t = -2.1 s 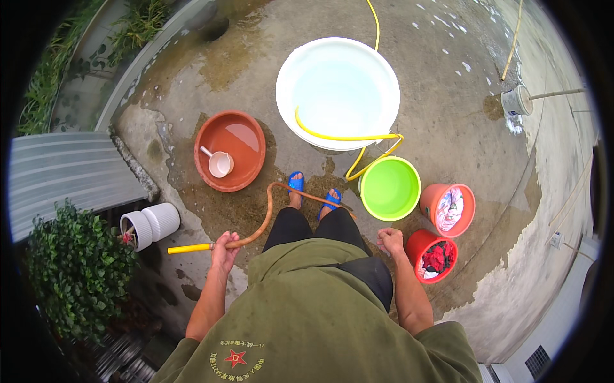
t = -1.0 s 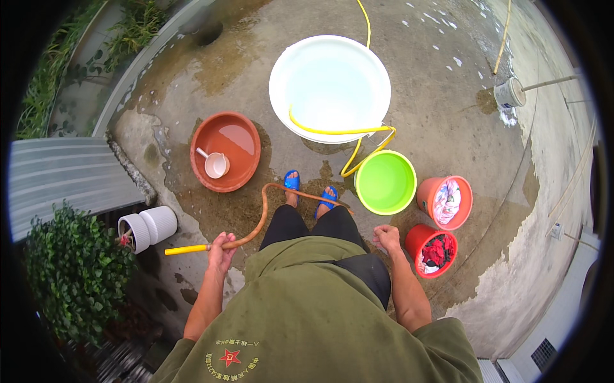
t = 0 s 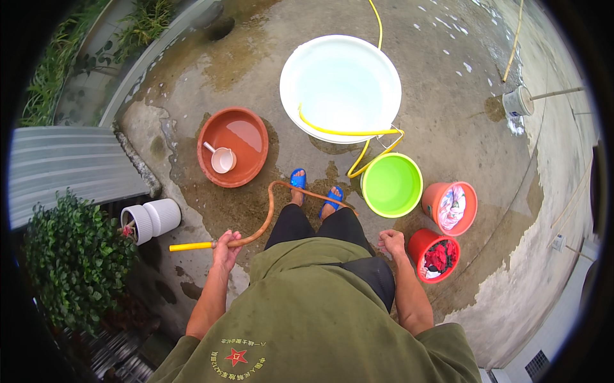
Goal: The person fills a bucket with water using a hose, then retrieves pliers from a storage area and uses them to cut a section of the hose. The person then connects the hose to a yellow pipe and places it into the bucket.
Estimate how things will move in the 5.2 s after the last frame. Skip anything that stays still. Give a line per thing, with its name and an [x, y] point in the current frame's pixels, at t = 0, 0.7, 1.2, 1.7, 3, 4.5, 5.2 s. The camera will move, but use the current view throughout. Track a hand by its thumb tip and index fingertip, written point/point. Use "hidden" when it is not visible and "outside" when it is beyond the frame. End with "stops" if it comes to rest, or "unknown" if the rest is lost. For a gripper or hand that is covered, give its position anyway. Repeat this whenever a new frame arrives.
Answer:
orange-brown hose with yellow tip: [269, 218] [270, 219] [270, 219] [271, 218] [273, 223] [209, 259] [208, 318]
left hand: [228, 233]/[231, 230] [230, 234]/[232, 231] [230, 235]/[233, 231] [230, 236]/[232, 232] [235, 242]/[237, 239] [146, 266]/[159, 254] [196, 344]/[193, 335]
right hand: [381, 234]/[379, 235] [382, 234]/[381, 235] [383, 231]/[381, 232] [383, 227]/[382, 228] [386, 227]/[384, 228] [264, 229]/[249, 215] [217, 295]/[212, 288]

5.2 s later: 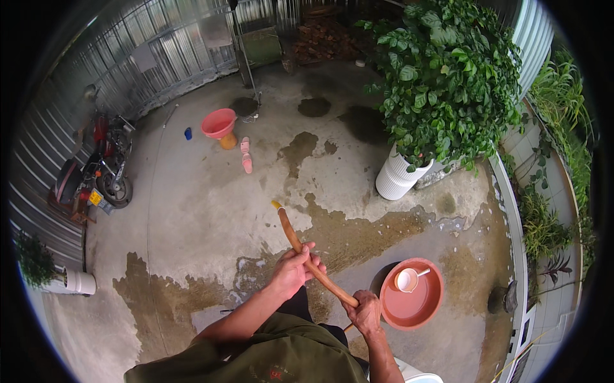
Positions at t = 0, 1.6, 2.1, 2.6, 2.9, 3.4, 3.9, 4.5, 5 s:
orange-brown hose with yellow tip: [328, 284] [268, 82] [304, 76] [329, 56] [343, 45] [377, 23] [380, 23] [386, 22] [387, 21]
left hand: [305, 245]/[315, 242] [254, 49]/[261, 50] [291, 61]/[294, 62] [326, 42]/[330, 43] [354, 29]/[358, 33] [375, 21]/[374, 25] [378, 20]/[381, 23] [385, 20]/[386, 23] [386, 19]/[387, 23]
right hand: [344, 302]/[354, 303] [326, 117]/[331, 121] [346, 100]/[348, 103] [353, 81]/[356, 81] [351, 79]/[355, 80] [381, 28]/[385, 25] [382, 25]/[388, 25] stops

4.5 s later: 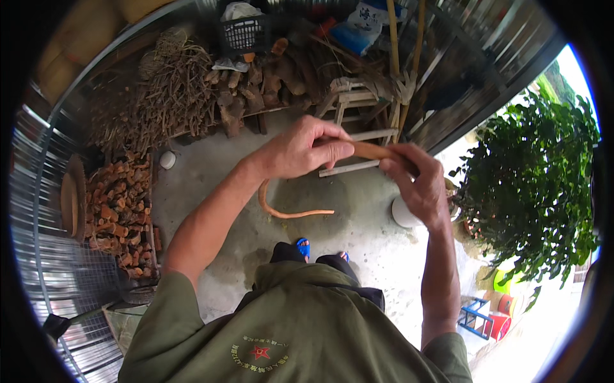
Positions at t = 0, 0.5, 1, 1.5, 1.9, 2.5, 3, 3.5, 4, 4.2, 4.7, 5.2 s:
orange-brown hose with yellow tip: [347, 147] [371, 151] [406, 169] [472, 283] [489, 327] [509, 350] [512, 374] [514, 382] hidden hidden hidden hidden
left hand: [349, 151]/[351, 151] [373, 154]/[371, 158] [393, 169]/[391, 174] [472, 286]/[466, 279] [488, 332]/[488, 327] [509, 350]/[505, 350] [513, 374]/[509, 374] [517, 380]/[513, 382] unknown
right hand: [383, 164]/[388, 151] [393, 169]/[401, 154] [464, 210]/[470, 202] [474, 297]/[479, 291] [487, 337]/[492, 335] outside outside outside outside outside outside outside

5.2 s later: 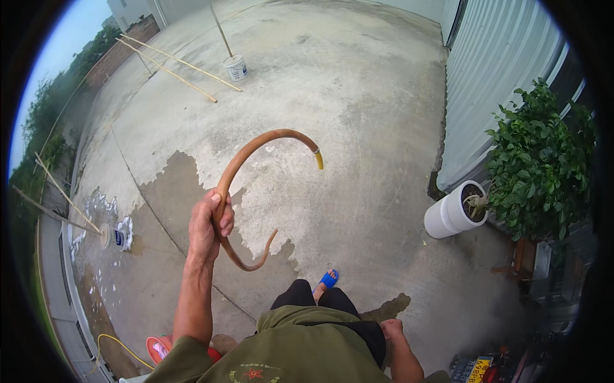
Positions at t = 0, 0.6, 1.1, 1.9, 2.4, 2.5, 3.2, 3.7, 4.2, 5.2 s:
orange-brown hose with yellow tip: [221, 194] [288, 30] [319, 0] outside outside outside outside outside [446, 4] [485, 27]
left hand: [217, 193]/[229, 202] [284, 29]/[292, 31] [317, 0]/[322, 0] outside outside outside outside outside [446, 3]/[446, 5] [485, 26]/[485, 28]
right hand: [384, 324]/[382, 326] [407, 218]/[405, 220] [417, 148]/[416, 150] [415, 92]/[415, 93] [431, 57]/[431, 58] [432, 53]/[432, 55] [436, 57]/[437, 58] [451, 44]/[450, 45] [447, 45]/[447, 46] [469, 53]/[468, 53]

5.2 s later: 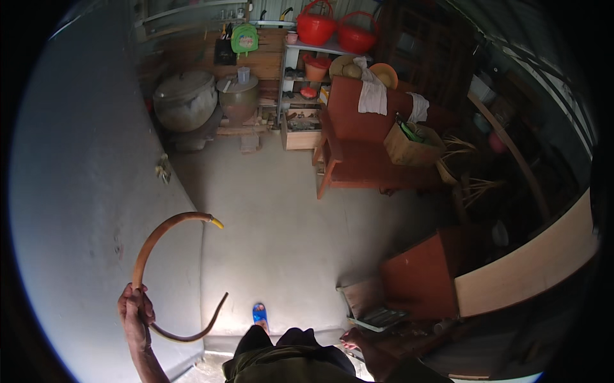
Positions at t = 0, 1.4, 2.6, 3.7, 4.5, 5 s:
orange-brown hose with yellow tip: [137, 282] [140, 105] [91, 110] [84, 109] [87, 103] [89, 99]
left hand: [131, 286]/[143, 288] [140, 104]/[145, 107] [89, 108]/[92, 111] [82, 107]/[85, 110] [86, 101]/[88, 104] [88, 98]/[90, 101]
right hand: [339, 336]/[340, 337] [252, 147]/[254, 148] [163, 57]/[163, 58] [159, 50]/[161, 51] [155, 52]/[157, 53] [155, 55]/[156, 55]

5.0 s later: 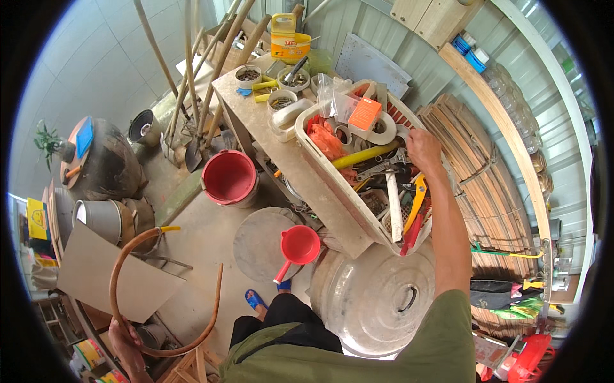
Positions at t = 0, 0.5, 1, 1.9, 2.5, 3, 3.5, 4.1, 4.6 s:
orange-brown hose with yellow tip: [117, 316] [117, 315] [123, 314] [132, 340] [121, 358] [114, 372] [115, 373] [123, 370] [129, 371]
yellow-handled pliers: [403, 153] [406, 160] [455, 178] [412, 209] [306, 280] outside [140, 382] [135, 376] [140, 378]
left hand: [111, 317]/[123, 317] [112, 316]/[123, 316] [116, 314]/[128, 314] [127, 342]/[136, 339] [112, 352]/[121, 347] [101, 361]/[109, 359] [101, 363]/[111, 361] [119, 368]/[130, 367] [126, 370]/[136, 368]
right hand: [410, 138]/[412, 139] [416, 147]/[419, 149] [477, 175]/[476, 173] [409, 204]/[418, 200] [374, 209]/[366, 190] [165, 365]/[156, 359] [155, 374]/[153, 367] [143, 371]/[145, 360] [151, 367]/[161, 362]

